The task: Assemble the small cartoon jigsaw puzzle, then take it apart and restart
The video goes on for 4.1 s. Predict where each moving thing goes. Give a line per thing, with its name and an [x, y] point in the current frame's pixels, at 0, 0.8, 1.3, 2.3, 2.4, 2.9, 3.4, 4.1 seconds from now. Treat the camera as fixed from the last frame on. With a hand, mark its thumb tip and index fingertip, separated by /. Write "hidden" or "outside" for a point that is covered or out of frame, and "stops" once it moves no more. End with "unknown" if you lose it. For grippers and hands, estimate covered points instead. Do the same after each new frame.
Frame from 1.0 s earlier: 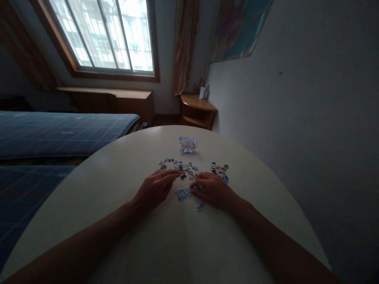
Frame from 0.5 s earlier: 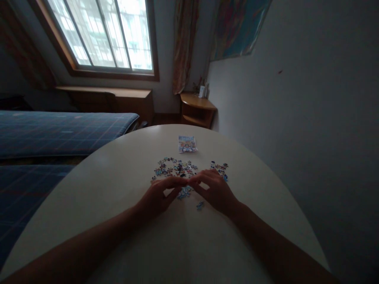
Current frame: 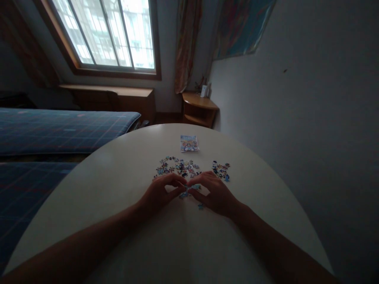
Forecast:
left hand: [185, 188]/[185, 184] [182, 198]/[188, 197] stops
right hand: [189, 191]/[188, 187] [201, 189]/[198, 187] [197, 191]/[194, 190] [198, 199]/[197, 193] [197, 199]/[197, 194] [198, 198]/[196, 192] [194, 195]/[193, 189] [200, 189]/[199, 187]

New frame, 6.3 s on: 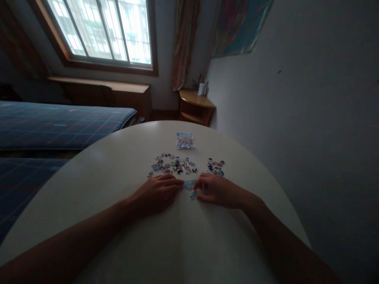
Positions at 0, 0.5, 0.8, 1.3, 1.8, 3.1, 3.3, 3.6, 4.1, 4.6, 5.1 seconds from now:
partly assembled blue puzzle section: [188, 185] [188, 187] [188, 186] [188, 187] [188, 188] [186, 189] [185, 189] [183, 190] [182, 191] [181, 191] [184, 188]
right hand: [197, 198]/[194, 192] [195, 196]/[196, 194] [195, 197]/[195, 193] [197, 197]/[196, 197] [197, 195]/[196, 195] [191, 196]/[189, 192] [191, 196]/[188, 193] [189, 196]/[186, 193] [189, 198]/[186, 194] [185, 196]/[184, 192] [186, 197]/[185, 196]

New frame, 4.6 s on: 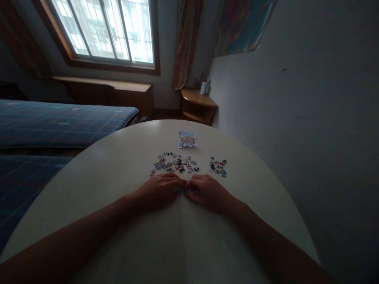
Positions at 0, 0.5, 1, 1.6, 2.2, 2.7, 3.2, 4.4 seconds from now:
partly assembled blue puzzle section: [183, 190] [186, 187] [192, 185] [193, 186] [193, 188] [187, 182] stops
left hand: [177, 191]/[187, 189] [178, 191]/[186, 190] [178, 191]/[183, 194] [177, 191]/[185, 194] [177, 193]/[185, 195] [179, 189]/[179, 189] [178, 188]/[181, 188] [182, 183]/[185, 181]
right hand: [187, 195]/[186, 191] [188, 196]/[187, 195] [217, 166]/[214, 166] [210, 166]/[208, 162] [202, 170]/[200, 169] [203, 172]/[201, 167] [196, 189]/[193, 182] [187, 184]/[185, 180]

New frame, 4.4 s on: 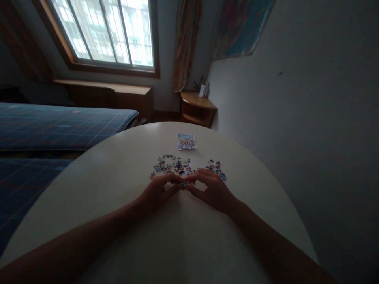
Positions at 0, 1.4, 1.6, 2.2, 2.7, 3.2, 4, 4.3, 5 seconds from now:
partly assembled blue puzzle section: [184, 186] [188, 185] [188, 185] [189, 188] [191, 190] [186, 190] stops
left hand: [181, 185]/[184, 183] [179, 194]/[187, 193] [179, 195]/[186, 193] [179, 198]/[191, 195] [179, 198]/[192, 197] [168, 177]/[171, 171] [164, 173]/[161, 160] [163, 173]/[156, 160] [153, 177]/[150, 165]
right hand: [187, 186]/[184, 181] [192, 191]/[191, 191] [193, 193]/[191, 194] [200, 176]/[195, 171] [199, 176]/[196, 170] [197, 179]/[193, 173] [198, 178]/[198, 164] [203, 171]/[204, 160] [218, 167]/[213, 158]

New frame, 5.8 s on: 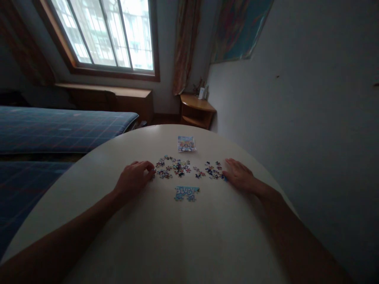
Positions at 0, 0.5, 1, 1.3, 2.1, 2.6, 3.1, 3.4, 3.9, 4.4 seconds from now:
small blue puzzle piece: [153, 171] [172, 185] [175, 189] [176, 188] [176, 188] [177, 188] [180, 185] [185, 188] [183, 193] [185, 194]
left hand: [153, 170]/[152, 170] [170, 183]/[171, 185] [174, 188]/[174, 189] [175, 188]/[176, 188] [175, 189]/[176, 188] [174, 187]/[174, 189] [177, 185]/[177, 186] [177, 190]/[181, 187] [177, 197]/[180, 199] [176, 197]/[180, 198]
right hand: [224, 170]/[226, 161] [226, 174]/[230, 164] [228, 177]/[233, 166] [226, 175]/[231, 165] [221, 174]/[223, 172] [220, 169]/[222, 169] [181, 195]/[182, 186] [189, 190]/[185, 184] [188, 201]/[184, 197] [190, 202]/[186, 196]

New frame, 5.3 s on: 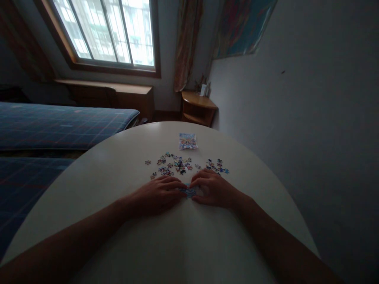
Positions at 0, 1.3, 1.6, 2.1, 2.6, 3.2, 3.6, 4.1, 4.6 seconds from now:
left hand: [177, 199]/[187, 197] [167, 177]/[172, 175] [162, 172]/[165, 171] [160, 175]/[162, 177] [164, 176]/[169, 173] [152, 172]/[154, 173] [157, 169]/[158, 168] [158, 168]/[159, 169] [157, 167]/[159, 162]
right hand: [193, 199]/[190, 190] [201, 180]/[197, 171] [204, 179]/[197, 170] [206, 175]/[199, 171] [205, 175]/[199, 171] [205, 175]/[199, 171] [205, 175]/[199, 171] [205, 175]/[199, 170] [207, 173]/[203, 166]

